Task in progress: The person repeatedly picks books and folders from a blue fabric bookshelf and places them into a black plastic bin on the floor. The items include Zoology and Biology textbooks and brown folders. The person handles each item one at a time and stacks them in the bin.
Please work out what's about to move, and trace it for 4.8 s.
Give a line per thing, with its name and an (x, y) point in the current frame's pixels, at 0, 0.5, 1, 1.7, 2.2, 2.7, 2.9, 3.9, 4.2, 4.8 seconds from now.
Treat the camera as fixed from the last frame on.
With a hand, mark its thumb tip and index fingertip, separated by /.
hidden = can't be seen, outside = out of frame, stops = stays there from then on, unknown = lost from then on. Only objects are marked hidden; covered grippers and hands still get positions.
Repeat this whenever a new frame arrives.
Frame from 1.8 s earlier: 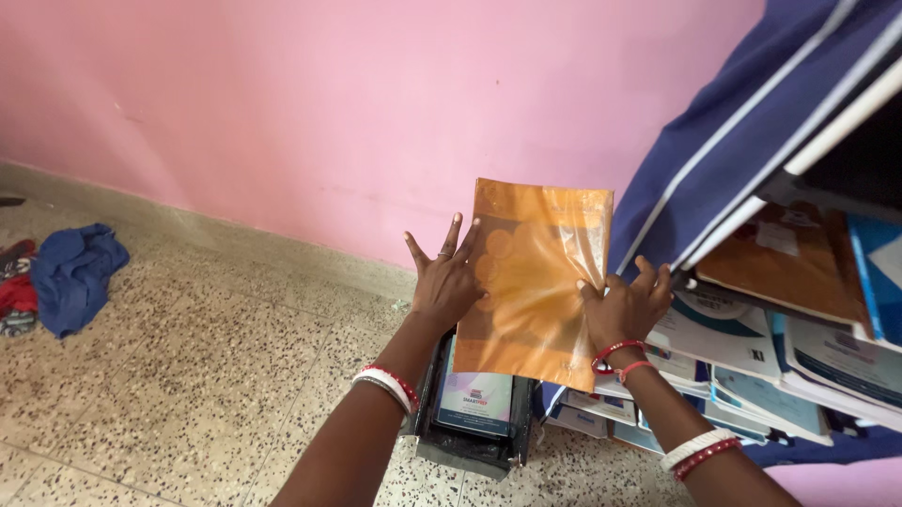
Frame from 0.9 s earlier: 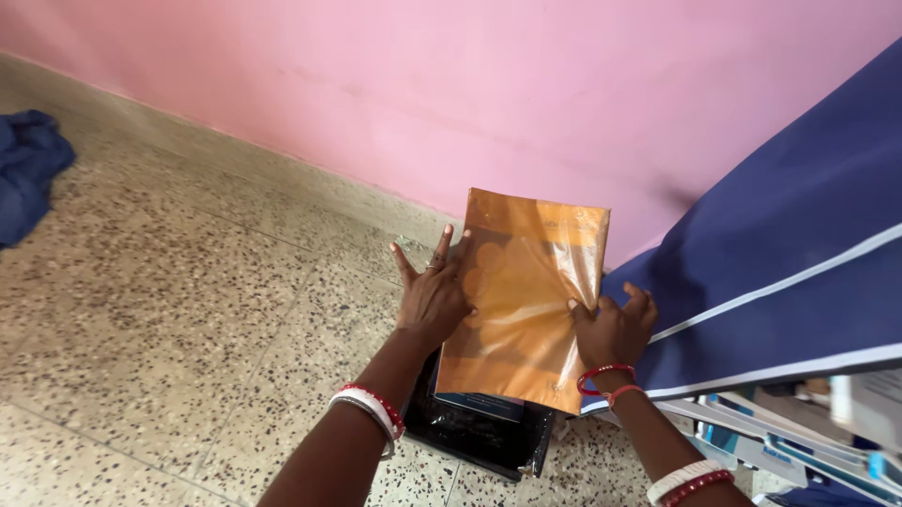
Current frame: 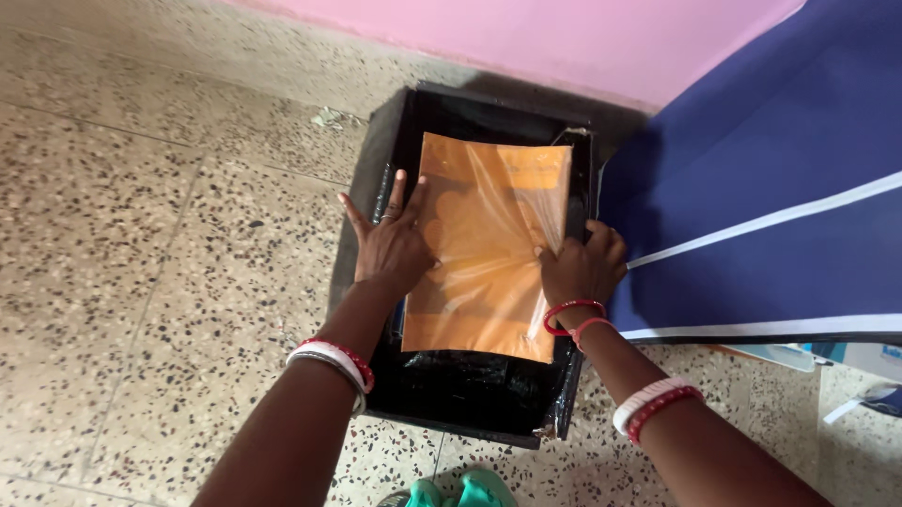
orange book in glossy patterned cover: (488, 246) (480, 284) (480, 284) (480, 284) (480, 284) (480, 284) (480, 284) (480, 284) (480, 284) hidden
left hand: (437, 262)/(423, 233) (443, 272)/(411, 257) (471, 280)/(440, 204) (610, 344)/(532, 195) unknown
right hand: (538, 250)/(564, 251) (529, 269)/(560, 262) (531, 271)/(565, 218) (670, 314)/(779, 196) unknown

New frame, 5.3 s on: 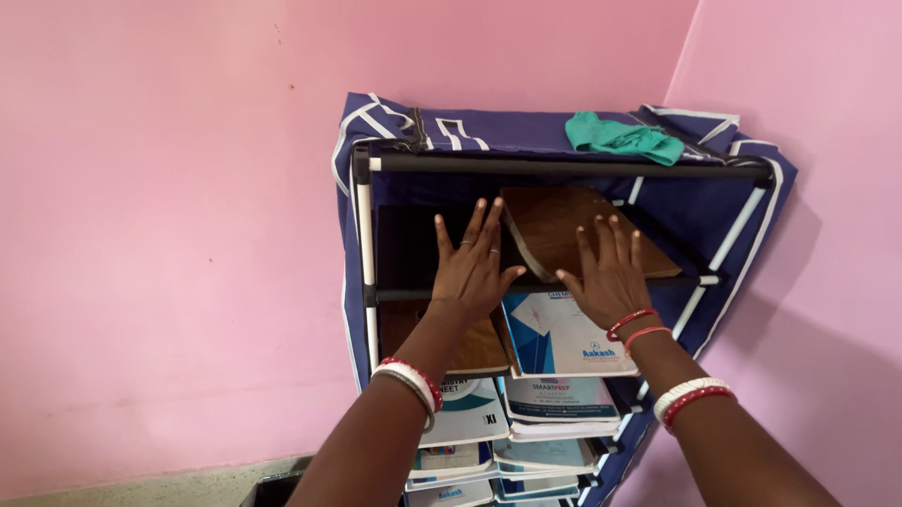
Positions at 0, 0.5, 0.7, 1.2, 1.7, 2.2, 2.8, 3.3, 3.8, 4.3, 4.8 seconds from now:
left hand: (522, 268)/(489, 231) (517, 256)/(488, 229) (523, 254)/(498, 224) (557, 241)/(526, 229) (551, 241)/(521, 243) (554, 247)/(523, 244) (557, 251)/(518, 261) (552, 228)/(504, 233) (518, 219)/(487, 248) (530, 236)/(501, 251) (536, 242)/(498, 244)
right hand: (561, 272)/(583, 227) (571, 273)/(597, 233) (575, 266)/(599, 226) (602, 241)/(621, 210) (612, 242)/(634, 228) (617, 244)/(640, 252) (633, 243)/(648, 256) (636, 232)/(651, 237) (639, 234)/(652, 238) (637, 258)/(647, 259) (616, 244)/(638, 235)

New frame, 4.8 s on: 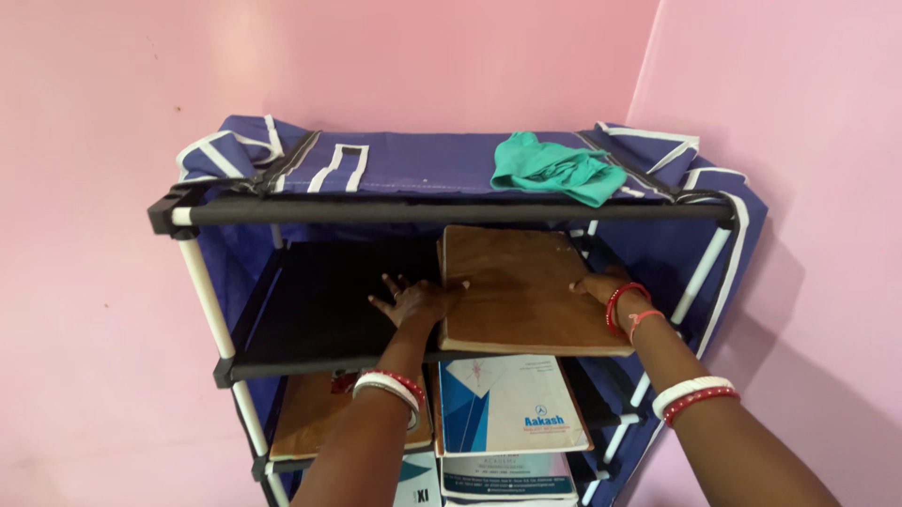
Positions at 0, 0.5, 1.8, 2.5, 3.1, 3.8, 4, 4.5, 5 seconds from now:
thick plain brown-covered book: (524, 289) (524, 297) (468, 338) (441, 417) (388, 481) outside outside outside outside
left hand: (467, 288)/(428, 287) (465, 292)/(436, 302) (405, 336)/(380, 339) (381, 426)/(348, 410) (321, 500)/(292, 469) outside outside outside outside
right hand: (572, 286)/(600, 273) (563, 285)/(568, 283) (550, 313)/(583, 314) (540, 371)/(563, 382) (486, 417)/(506, 412) (413, 461)/(442, 451) (368, 472)/(397, 458) (281, 473)/(309, 458) (246, 501)/(272, 489)

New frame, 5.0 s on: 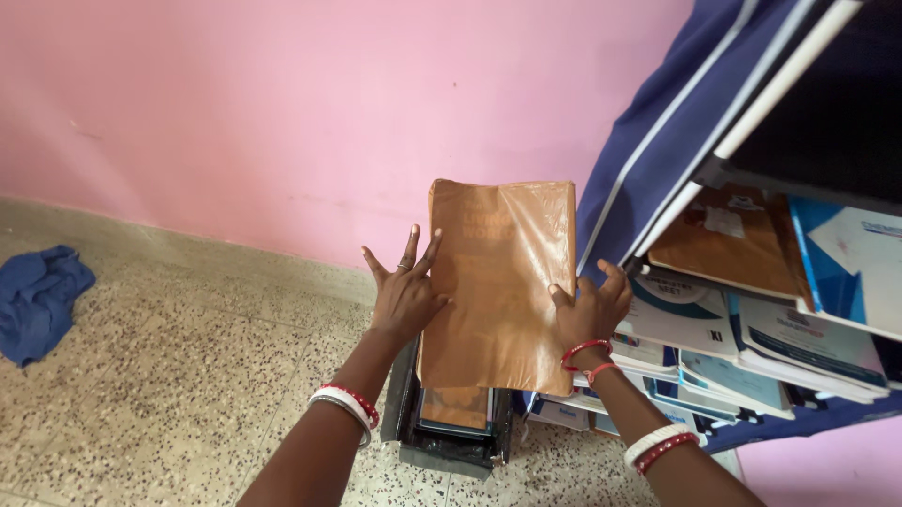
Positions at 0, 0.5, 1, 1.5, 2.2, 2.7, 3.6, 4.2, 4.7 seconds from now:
thick plain brown-covered book: (499, 286) (477, 315) (486, 338) (490, 347) (492, 361) (478, 381) stops
left hand: (450, 306)/(426, 301) (431, 324)/(411, 325) (443, 338)/(433, 325) (451, 345)/(445, 312) (460, 362)/(448, 358) (469, 369)/(455, 346) (480, 349)/(460, 322) (485, 330)/(457, 300) (505, 321)/(472, 280)
right hand: (552, 291)/(574, 290) (518, 314)/(535, 312) (517, 334)/(533, 330) (514, 341)/(528, 339) (512, 355)/(524, 355) (506, 363)/(520, 347) (499, 342)/(514, 318) (517, 329)/(537, 298) (540, 319)/(566, 283)

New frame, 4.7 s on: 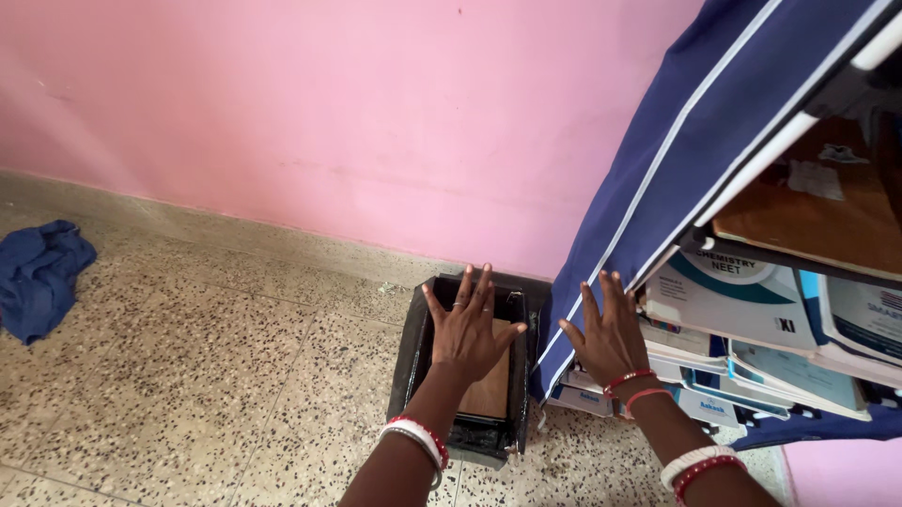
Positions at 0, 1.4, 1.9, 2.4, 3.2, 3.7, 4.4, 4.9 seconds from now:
brown-covered notebook with stickers: (817, 197) (817, 197) (817, 197) (817, 197) (817, 197) (782, 201) (776, 199) (805, 201)
left hand: (526, 325)/(489, 280) (701, 272)/(622, 192) (808, 293)/(702, 210) outside/(815, 192) (835, 276)/(806, 218) (764, 256)/(744, 212) (754, 246)/(733, 224) (806, 235)/(728, 249)
right hand: (561, 320)/(587, 281) (798, 276)/(849, 220) (892, 306)/outside outside (875, 270)/(892, 238) (809, 273)/(834, 240) (825, 273)/(825, 245) outside/(863, 244)

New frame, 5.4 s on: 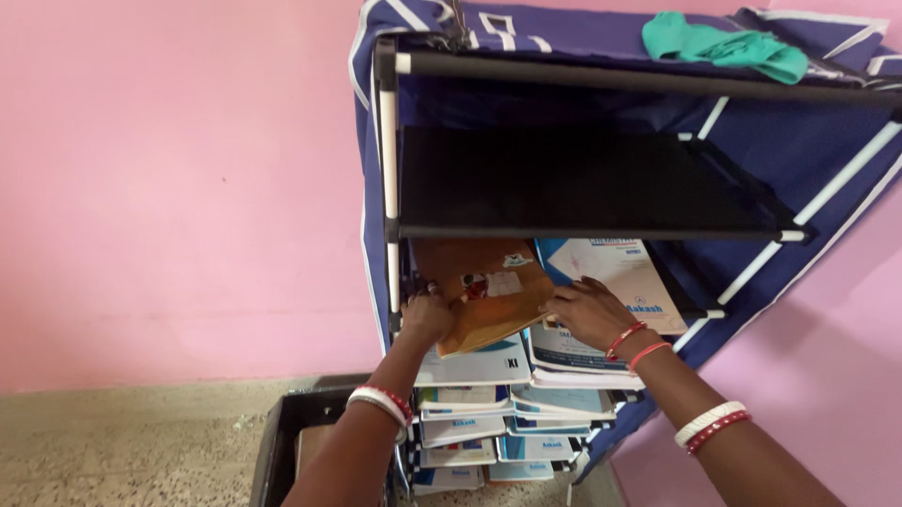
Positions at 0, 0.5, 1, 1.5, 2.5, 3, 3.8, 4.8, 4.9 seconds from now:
brown-covered notebook with stickers: (483, 289) (486, 291) (492, 299) (505, 306) (517, 313) (510, 315) (487, 347) (370, 392) (357, 393)
left hand: (463, 297)/(430, 283) (466, 307)/(430, 279) (454, 299)/(432, 284) (462, 303)/(452, 281) (475, 318)/(471, 295) (458, 315)/(461, 293) (422, 363)/(427, 340) (299, 421)/(305, 397) (287, 423)/(294, 399)
right hand: (557, 317)/(547, 309) (534, 320)/(540, 301) (533, 291)/(549, 289) (541, 296)/(543, 292) (555, 289)/(568, 290) (553, 295)/(567, 298) (539, 335)/(555, 341) (426, 370)/(442, 368) (414, 373)/(430, 370)

